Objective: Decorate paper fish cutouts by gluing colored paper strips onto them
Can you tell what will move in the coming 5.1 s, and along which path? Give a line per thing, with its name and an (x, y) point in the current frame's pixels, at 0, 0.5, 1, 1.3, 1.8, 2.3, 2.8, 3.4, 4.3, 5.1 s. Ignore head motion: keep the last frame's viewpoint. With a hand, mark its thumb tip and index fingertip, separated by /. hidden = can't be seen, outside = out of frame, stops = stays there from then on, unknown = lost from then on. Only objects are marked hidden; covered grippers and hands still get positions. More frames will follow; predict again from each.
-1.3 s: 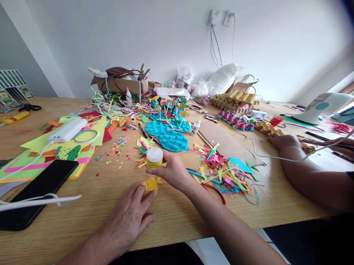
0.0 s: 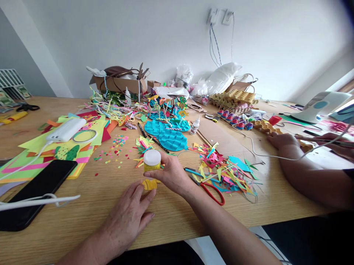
glue bottle with yellow label: (152, 163) (149, 164) (146, 163) (146, 164) (150, 162) (153, 162) (155, 163) (159, 168) stops
right hand: (143, 173)/(146, 163) (140, 176)/(145, 164) (138, 176)/(143, 164) (138, 175)/(144, 164) (140, 174)/(146, 162) (144, 173)/(148, 161) (147, 175)/(151, 163) (149, 182)/(153, 169) (147, 183)/(149, 171) (148, 181)/(151, 170)

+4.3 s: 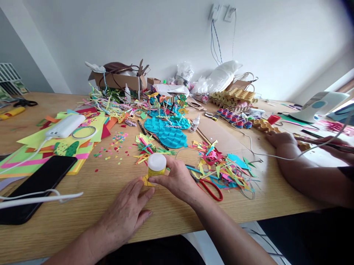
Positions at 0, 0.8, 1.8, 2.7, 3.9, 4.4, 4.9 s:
glue bottle with yellow label: (157, 166) (157, 165) (155, 161) (155, 164) (155, 159) stops
right hand: (148, 178)/(149, 167) (148, 176)/(151, 166) (144, 174)/(148, 162) (145, 178)/(149, 166) (145, 171)/(149, 158) stops

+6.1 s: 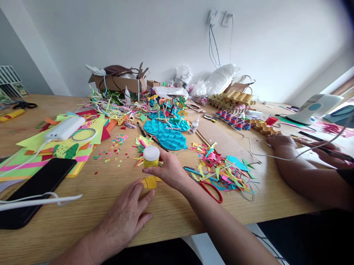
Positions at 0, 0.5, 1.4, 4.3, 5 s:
glue bottle with yellow label: (151, 158) (151, 159) (170, 158) (197, 139) (200, 138)
left hand: (146, 208)/(154, 192) (145, 208)/(154, 193) (146, 208)/(154, 193) (156, 183)/(161, 182) (141, 160)/(144, 161)
right hand: (141, 171)/(146, 157) (142, 172)/(147, 159) (161, 165)/(163, 156) (199, 143)/(197, 137) (160, 154)/(154, 153)

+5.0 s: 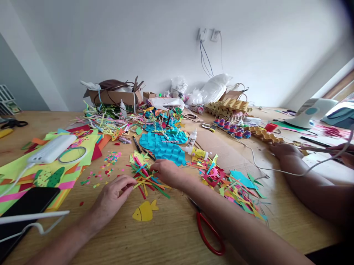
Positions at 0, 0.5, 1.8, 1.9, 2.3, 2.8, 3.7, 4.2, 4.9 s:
long green paper strip: (159, 189) (159, 189) hidden hidden (157, 181) (155, 178) (183, 195) (191, 195) (190, 205)
left hand: (133, 185)/(137, 186) (134, 185)/(138, 186) (140, 180)/(147, 179) (140, 178)/(146, 177) (142, 180)/(146, 181) (142, 178)/(148, 177) (143, 170)/(147, 170) (147, 167)/(152, 160) (155, 168)/(158, 177)
right hand: (156, 173)/(150, 173) (169, 178)/(166, 181) (176, 171)/(173, 173) (177, 171)/(174, 173) (169, 177)/(165, 180) (161, 178)/(159, 178) (178, 194)/(178, 189) (184, 181)/(183, 174) (184, 197)/(181, 183)

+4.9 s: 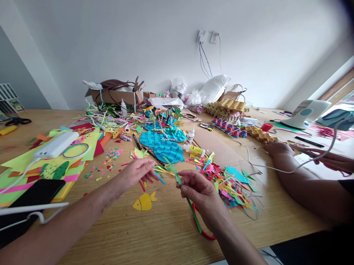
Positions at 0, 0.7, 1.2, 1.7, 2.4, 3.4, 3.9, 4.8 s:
long green paper strip: (185, 193) (164, 228) (144, 241) (147, 247) stops
left hand: (154, 162)/(156, 171) (153, 182)/(146, 187) (145, 202)/(138, 206) (147, 200)/(142, 201) (143, 192)/(140, 199) (140, 193)/(141, 198) stops
right hand: (179, 186)/(178, 175) (155, 226)/(156, 214) (153, 231)/(141, 228) (150, 231)/(138, 228) (148, 224)/(145, 233) (147, 223)/(144, 231) stops

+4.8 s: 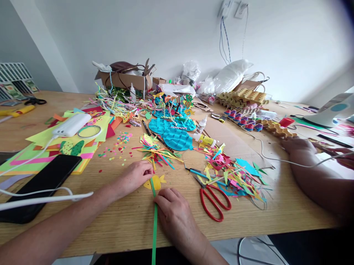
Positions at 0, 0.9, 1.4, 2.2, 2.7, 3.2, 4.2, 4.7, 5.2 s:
long green paper strip: (155, 221) (159, 222) (160, 222) (160, 223) (160, 222) (160, 221) (158, 212) stops
blue paper strip: (166, 162) (166, 162) (166, 162) (166, 162) (166, 162) (166, 162) (166, 162) (166, 162) (178, 157)
left hand: (150, 174)/(150, 179) (150, 174)/(151, 176) (149, 171)/(151, 176) (149, 212)/(158, 204) (146, 209)/(159, 204) (145, 210)/(159, 204) (138, 196)/(157, 197) (145, 176)/(154, 177) (160, 161)/(163, 160)
right hand: (158, 201)/(154, 206) (157, 202)/(154, 207) (170, 210)/(161, 217) (159, 186)/(151, 188) (157, 180)/(151, 183) (157, 182)/(152, 186) (178, 159)/(175, 163) (176, 165)/(173, 165) (185, 163)/(181, 165)

